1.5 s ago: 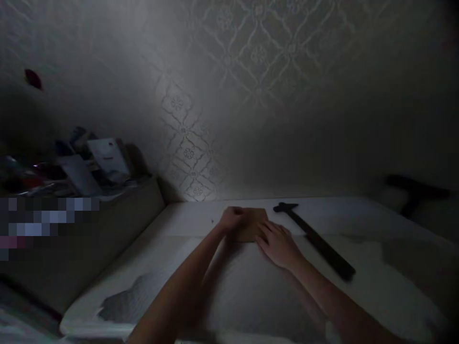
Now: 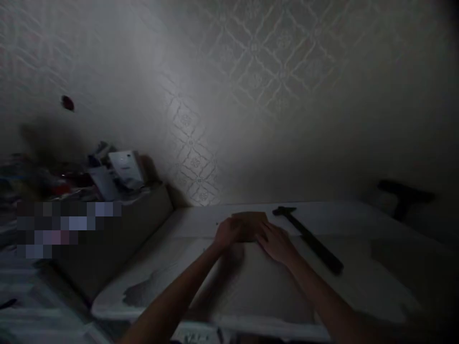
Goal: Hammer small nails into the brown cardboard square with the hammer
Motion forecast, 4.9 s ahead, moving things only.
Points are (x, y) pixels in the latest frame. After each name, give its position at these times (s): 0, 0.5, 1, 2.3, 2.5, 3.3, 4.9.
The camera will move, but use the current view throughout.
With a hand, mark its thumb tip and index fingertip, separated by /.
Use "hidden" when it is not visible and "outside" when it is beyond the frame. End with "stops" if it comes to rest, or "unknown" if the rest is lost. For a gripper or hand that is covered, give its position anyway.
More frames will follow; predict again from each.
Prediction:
hammer with wooden handle: (308, 236) (308, 236) hidden (269, 236) (270, 237) (273, 237) (275, 238)
left hand: (241, 226)/(245, 222) (247, 247)/(246, 235) (246, 247)/(249, 247) (248, 249)/(247, 237) stops
right hand: (258, 234)/(259, 224) (293, 238)/(287, 223) unknown

